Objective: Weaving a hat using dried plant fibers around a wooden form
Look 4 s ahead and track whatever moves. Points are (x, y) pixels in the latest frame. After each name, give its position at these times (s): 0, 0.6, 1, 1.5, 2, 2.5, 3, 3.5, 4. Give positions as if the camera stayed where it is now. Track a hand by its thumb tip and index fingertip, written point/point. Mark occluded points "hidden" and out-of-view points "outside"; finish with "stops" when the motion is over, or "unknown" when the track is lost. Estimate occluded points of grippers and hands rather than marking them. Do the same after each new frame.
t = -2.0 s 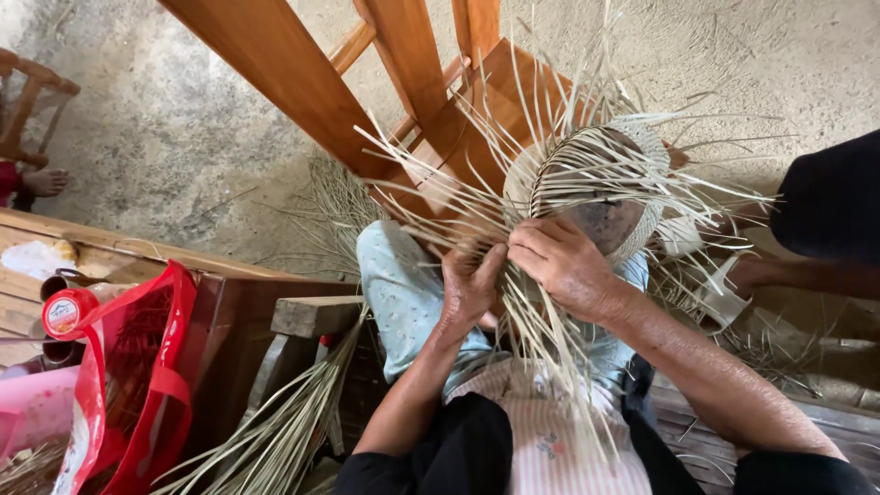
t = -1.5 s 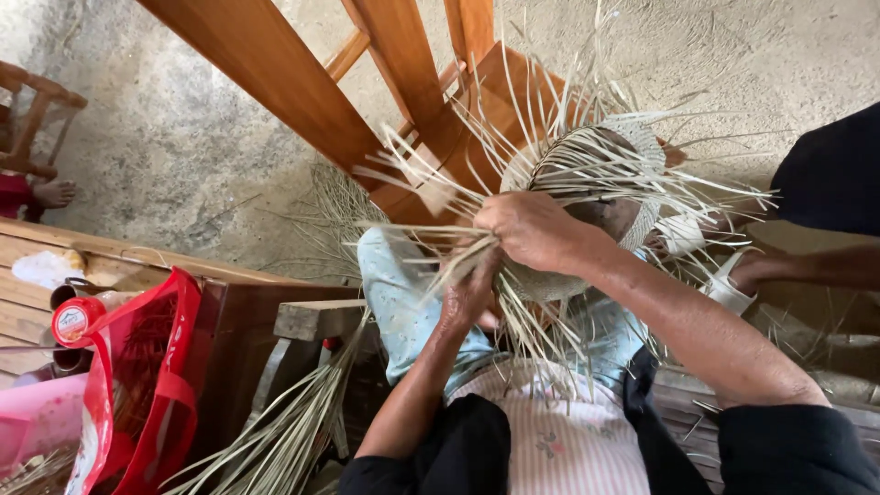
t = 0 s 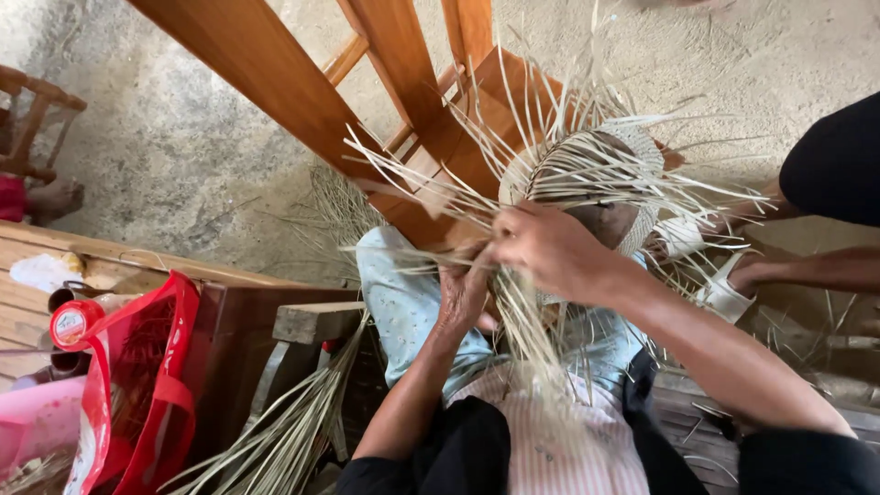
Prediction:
left hand: (498, 241)/(502, 240) (506, 234)/(504, 228) (500, 240)/(498, 236) (509, 257)/(499, 239) (503, 240)/(505, 245) (508, 236)/(504, 229) (510, 236)/(504, 223) (516, 231)/(516, 227) (514, 230)/(509, 222)
right hand: (501, 256)/(508, 265) (522, 246)/(518, 237) (485, 226)/(489, 230) (508, 242)/(505, 247) (491, 230)/(496, 227) (518, 243)/(515, 241) (496, 225)/(504, 224) (521, 233)/(520, 235) (527, 228)/(521, 231)

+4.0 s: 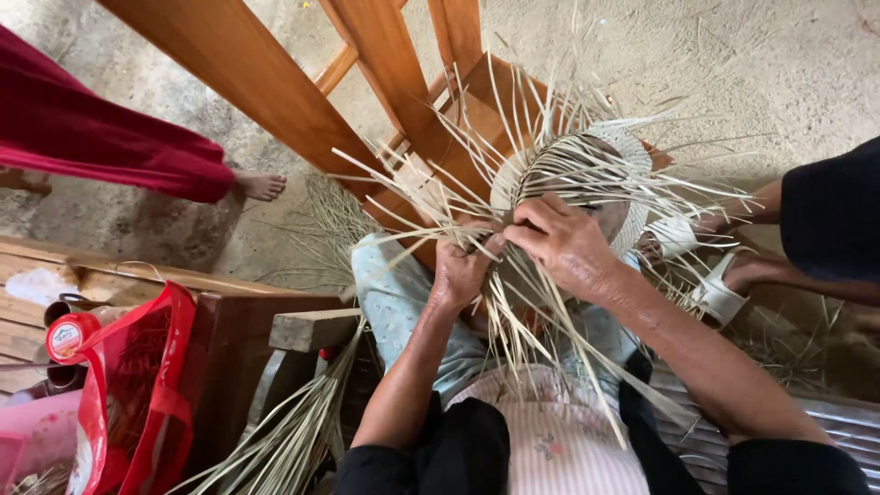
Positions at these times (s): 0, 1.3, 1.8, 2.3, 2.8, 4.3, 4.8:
left hand: (505, 235)/(499, 228) (507, 222)/(499, 220) (514, 227)/(508, 220) (515, 231)/(505, 217) (517, 221)/(509, 208) (512, 222)/(509, 223) (512, 222)/(509, 219)
right hand: (517, 233)/(512, 236) (501, 223)/(505, 223) (511, 254)/(520, 251) (517, 237)/(514, 234) (488, 209)/(487, 205) (546, 220)/(543, 213) (542, 223)/(540, 215)

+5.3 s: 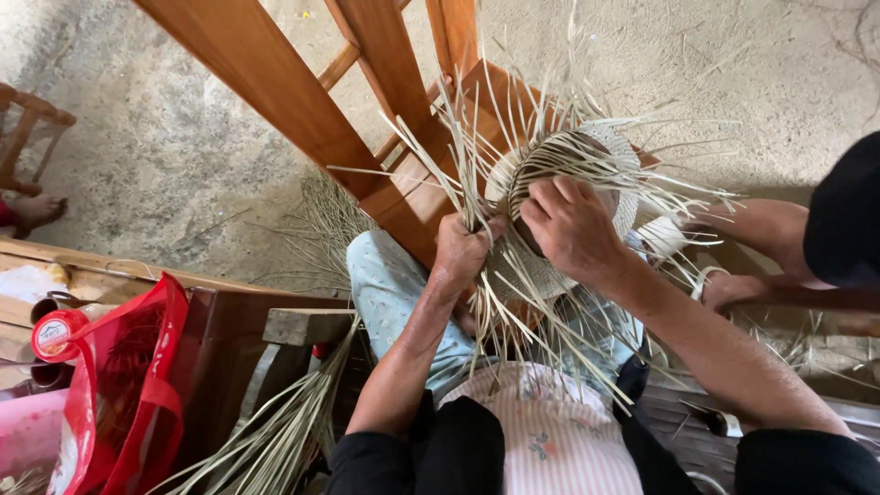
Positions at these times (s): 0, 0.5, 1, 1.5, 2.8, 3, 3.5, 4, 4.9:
left hand: (502, 219)/(498, 218) (519, 223)/(507, 211) (505, 220)/(501, 213) (497, 219)/(493, 218) (480, 219)/(468, 202) (476, 234)/(471, 235) (473, 248)/(472, 240) (469, 271)/(462, 274) (478, 276)/(466, 279)
right hand: (527, 207)/(533, 208) (505, 204)/(502, 196) (462, 236)/(470, 243) (507, 246)/(503, 213) (453, 334)/(451, 323) (471, 333)/(461, 327) (447, 315)/(433, 314) (506, 286)/(518, 238) (478, 255)/(464, 251)

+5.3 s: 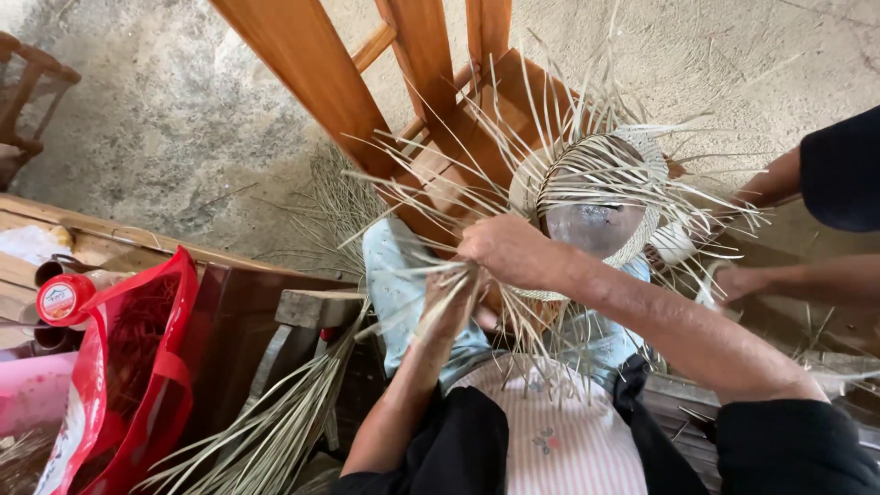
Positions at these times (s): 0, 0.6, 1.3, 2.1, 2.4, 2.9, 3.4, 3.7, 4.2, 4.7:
left hand: (493, 276)/(496, 271) (489, 273)/(486, 270) (495, 263)/(500, 272) (494, 258)/(494, 260) (498, 260)/(489, 257) (496, 270)/(485, 247) (497, 261)/(493, 261) (493, 262)/(490, 256) (495, 266)/(484, 249) (496, 257)/(493, 265)
right hand: (466, 263)/(474, 272) (477, 250)/(463, 264) (493, 264)/(492, 281) (500, 270)/(502, 271) (496, 261)/(495, 267) (487, 239)/(489, 247) (498, 258)/(501, 268) (483, 242)/(496, 249) (496, 247)/(499, 256) (495, 248)/(505, 259)

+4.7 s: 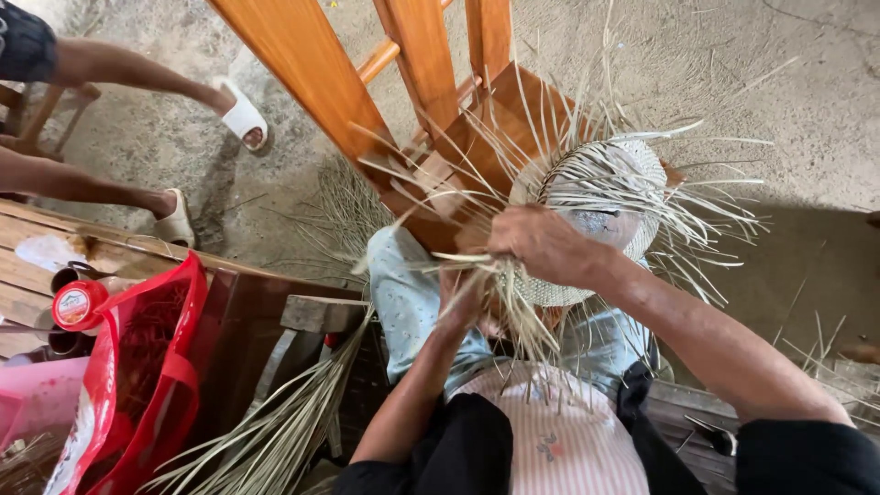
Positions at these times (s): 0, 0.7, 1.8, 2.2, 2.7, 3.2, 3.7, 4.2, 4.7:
left hand: (496, 261)/(493, 270) (507, 261)/(498, 242) (515, 245)/(504, 233) (509, 239)/(500, 230) (522, 234)/(513, 228) (530, 228)/(517, 232) (530, 228)/(523, 233) (521, 228)/(514, 227) (527, 229)/(521, 216)
right hand: (494, 252)/(504, 263) (508, 231)/(503, 253) (492, 230)/(502, 231) (502, 242)/(504, 243) (500, 226)/(513, 218) (499, 217)/(511, 218) (515, 224)/(527, 230) (506, 222)/(516, 211) (519, 230)/(542, 229)

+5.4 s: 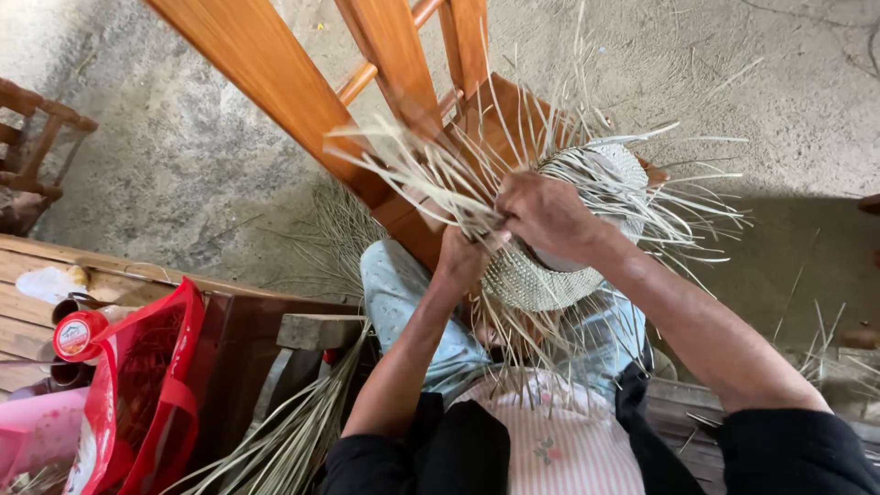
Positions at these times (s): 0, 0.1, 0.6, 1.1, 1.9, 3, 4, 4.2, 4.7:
right hand: (503, 235)/(512, 226) (510, 240)/(523, 231) (506, 211)/(509, 214) (499, 210)/(510, 207) (543, 262)/(528, 233) (498, 227)/(498, 242) (530, 334)/(505, 332) (546, 267)/(524, 238) (502, 255)/(511, 249)

